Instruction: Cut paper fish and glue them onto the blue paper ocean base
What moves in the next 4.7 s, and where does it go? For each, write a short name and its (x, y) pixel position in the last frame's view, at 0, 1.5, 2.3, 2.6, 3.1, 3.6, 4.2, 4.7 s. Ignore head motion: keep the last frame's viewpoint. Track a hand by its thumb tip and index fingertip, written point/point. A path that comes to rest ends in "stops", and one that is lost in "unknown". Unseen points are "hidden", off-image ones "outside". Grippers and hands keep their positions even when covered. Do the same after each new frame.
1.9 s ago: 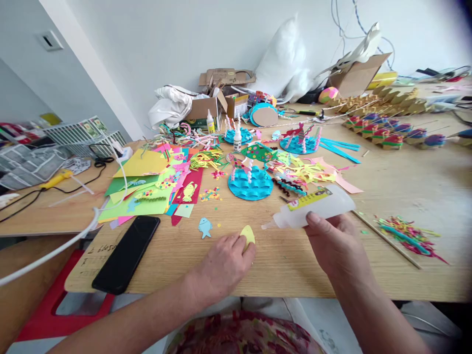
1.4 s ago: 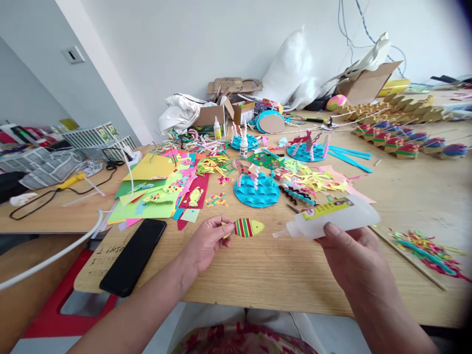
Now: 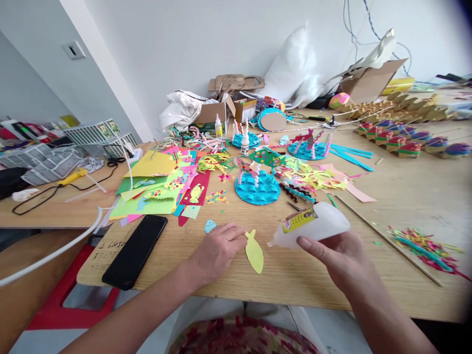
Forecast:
yellow paper fish with striped front: (254, 253) (257, 265) (241, 227) (249, 231) (262, 245) (257, 245) stops
white glue bottle with yellow label: (311, 225) (328, 224) (335, 225) (338, 227) (343, 228) (337, 227) (318, 227) (334, 230)
left hand: (242, 245)/(250, 246) (250, 262)/(251, 272) (235, 231)/(237, 233) (236, 230)/(245, 233) (261, 242)/(267, 232) (252, 263)/(256, 260) (239, 274)/(250, 261) (242, 257)/(254, 256)
right hand: (297, 238)/(299, 218) (314, 234)/(310, 218) (317, 234)/(314, 218) (321, 235)/(316, 216) (325, 236)/(318, 224) (319, 237)/(316, 214) (301, 238)/(303, 217) (315, 241)/(315, 222)

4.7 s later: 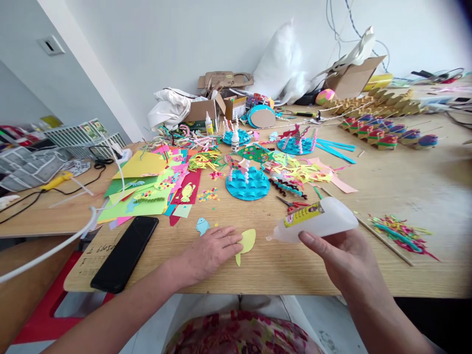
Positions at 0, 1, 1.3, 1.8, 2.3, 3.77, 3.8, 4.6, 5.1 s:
yellow paper fish with striped front: (246, 242) (247, 254) (244, 275) (225, 227) (218, 214) (251, 236) (251, 236) (248, 241) (251, 273)
white glue bottle with yellow label: (316, 220) (308, 219) (305, 220) (315, 221) (313, 223) (323, 218) (323, 218) (281, 216) (301, 218)
left hand: (232, 252)/(244, 250) (250, 310)/(256, 256) (245, 297)/(254, 283) (224, 223)/(217, 218) (214, 216)/(209, 213) (263, 271)/(267, 248) (265, 276)/(268, 251) (239, 267)/(254, 261) (251, 309)/(265, 285)
right hand: (298, 232)/(299, 214) (289, 230)/(290, 214) (287, 231)/(290, 212) (298, 233)/(301, 211) (294, 235)/(295, 216) (305, 230)/(304, 208) (305, 230)/(304, 208) (267, 230)/(269, 214) (283, 229)/(285, 217)

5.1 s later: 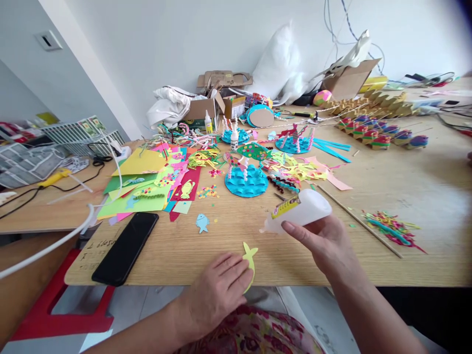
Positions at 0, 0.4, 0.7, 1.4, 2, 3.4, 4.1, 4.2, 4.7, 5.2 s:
yellow paper fish with striped front: (249, 265) (229, 238) (220, 217) (221, 206) (228, 198) (250, 241) stops
white glue bottle with yellow label: (298, 211) (310, 212) (314, 216) (315, 216) (322, 217) (272, 212) (264, 213) (263, 213) (260, 211) (259, 215)
left hand: (249, 299)/(263, 276) (224, 227)/(222, 227) (214, 213)/(207, 215) (216, 214)/(211, 208) (227, 212)/(221, 209) (245, 256)/(257, 251) (242, 256)/(254, 249) stops
right hand: (281, 222)/(283, 211) (293, 223)/(296, 202) (292, 226)/(297, 209) (294, 227)/(297, 210) (300, 232)/(301, 215) (259, 225)/(262, 213) (251, 227)/(255, 213) (250, 227)/(255, 215) stops

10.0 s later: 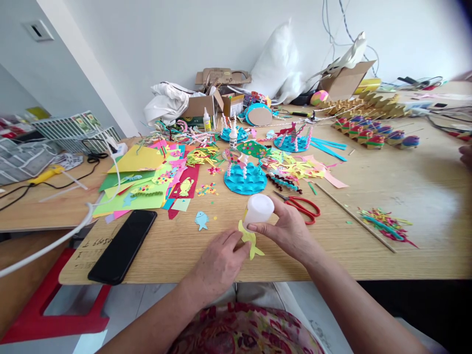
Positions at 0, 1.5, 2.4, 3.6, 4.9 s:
white glue bottle with yellow label: (258, 210) (260, 209) (265, 212) (280, 203) (273, 225)
left hand: (242, 252)/(253, 247) (242, 253)/(252, 248) (243, 253)/(251, 248) (242, 254)/(251, 248) (291, 235)/(272, 211)
right hand: (247, 225)/(252, 208) (248, 223)/(253, 208) (252, 226)/(256, 213) (268, 214)/(270, 193) (289, 225)/(274, 219)

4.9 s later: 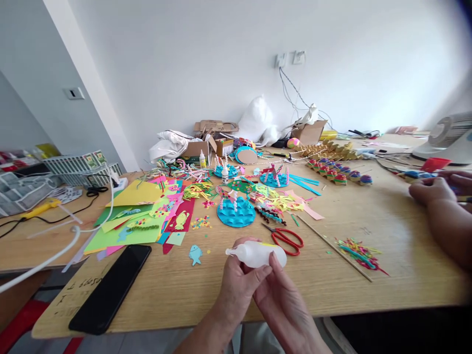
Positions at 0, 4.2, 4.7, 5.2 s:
white glue bottle with yellow label: (258, 255) (239, 175) stops
dark twisted paper stalk with striped fish: hidden (248, 170) (258, 156) (279, 211)
right hand: (271, 254)/(259, 249) (249, 173)/(250, 175) (256, 157)/(258, 161) (279, 212)/(279, 213)

